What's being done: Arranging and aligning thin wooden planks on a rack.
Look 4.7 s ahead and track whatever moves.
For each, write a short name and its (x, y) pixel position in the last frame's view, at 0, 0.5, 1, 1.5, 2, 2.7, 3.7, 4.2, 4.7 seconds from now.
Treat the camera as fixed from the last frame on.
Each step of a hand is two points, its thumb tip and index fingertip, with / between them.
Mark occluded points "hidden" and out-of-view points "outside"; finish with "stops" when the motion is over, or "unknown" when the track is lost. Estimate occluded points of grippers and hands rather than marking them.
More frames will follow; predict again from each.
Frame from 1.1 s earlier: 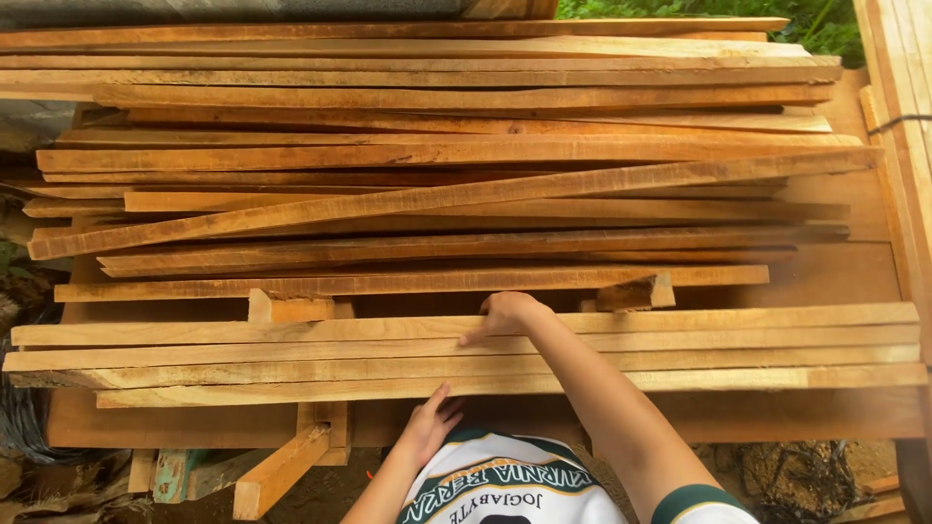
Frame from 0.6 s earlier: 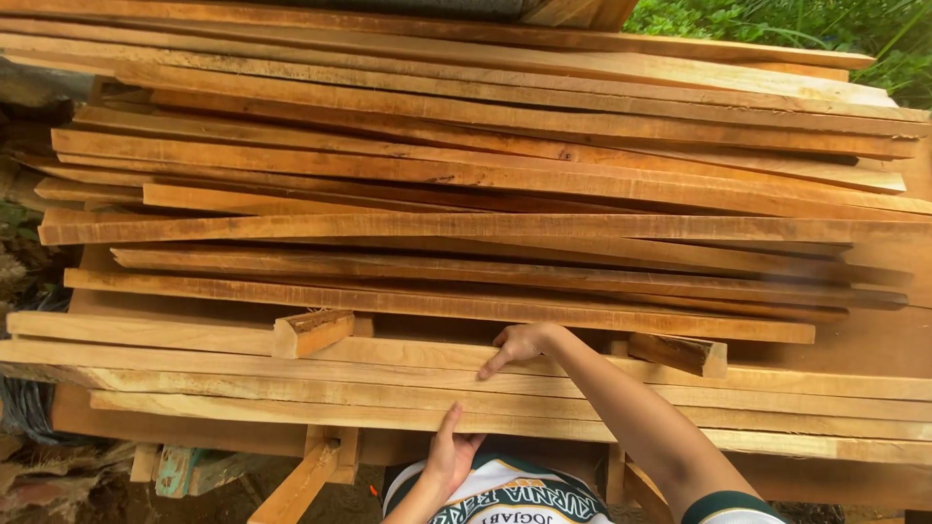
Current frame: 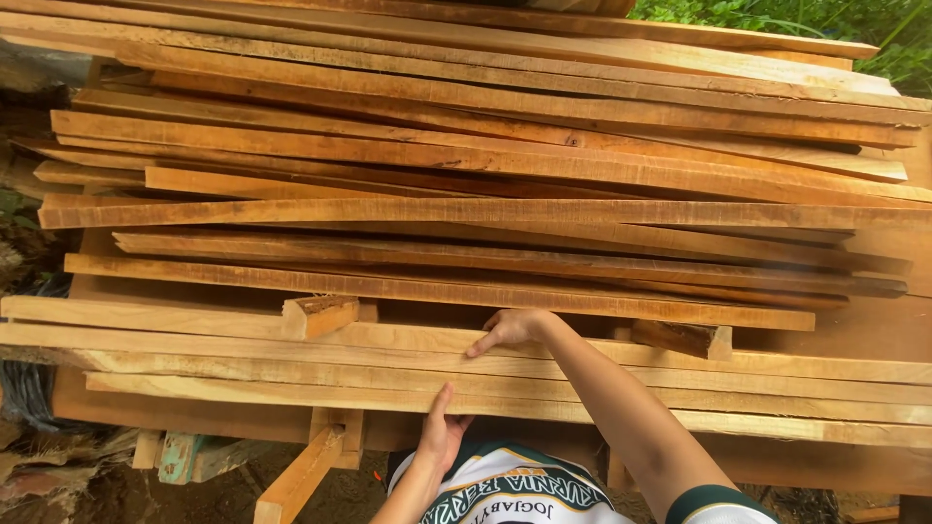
bunch of pale thin wooden planks: (463, 374) (485, 383) (504, 388) (502, 385) (502, 389) (476, 378) (456, 377) (489, 390) (492, 380)
left hand: (447, 387)/(461, 378) (451, 396)/(477, 397) (524, 441)/(517, 367) (494, 411)/(523, 378) (505, 430)/(505, 417) (493, 387)/(480, 396) (478, 386)/(473, 387) (497, 430)/(488, 398) (470, 407)/(488, 359)
right hand: (471, 357)/(486, 338) (476, 366)/(496, 319) (594, 423)/(575, 423) (617, 395)/(589, 395) (575, 423)/(567, 432) (487, 370)/(511, 342) (474, 366)/(493, 348) (503, 438)/(515, 368) (523, 387)/(549, 336)

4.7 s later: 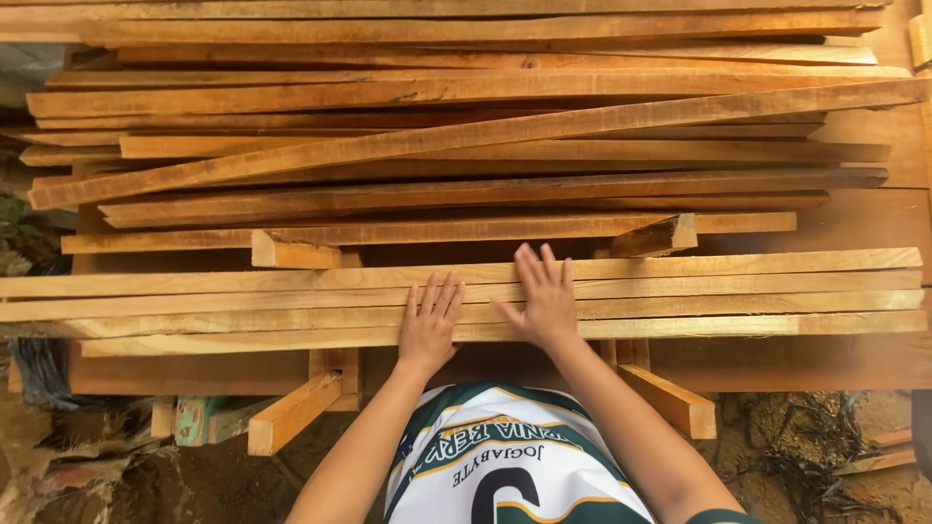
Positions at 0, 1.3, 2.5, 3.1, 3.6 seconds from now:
bunch of pale thin wooden planks: (466, 304) (468, 301) (427, 311) (375, 301) (338, 292)
left hand: (451, 337)/(461, 284) (457, 340)/(464, 283) (323, 350)/(279, 289) (304, 336)/(242, 302) (172, 302)/(211, 323)
right hand: (495, 305)/(516, 253) (490, 241)/(529, 273) (328, 331)/(336, 282) (272, 320)/(269, 313) (188, 274)/(243, 264)

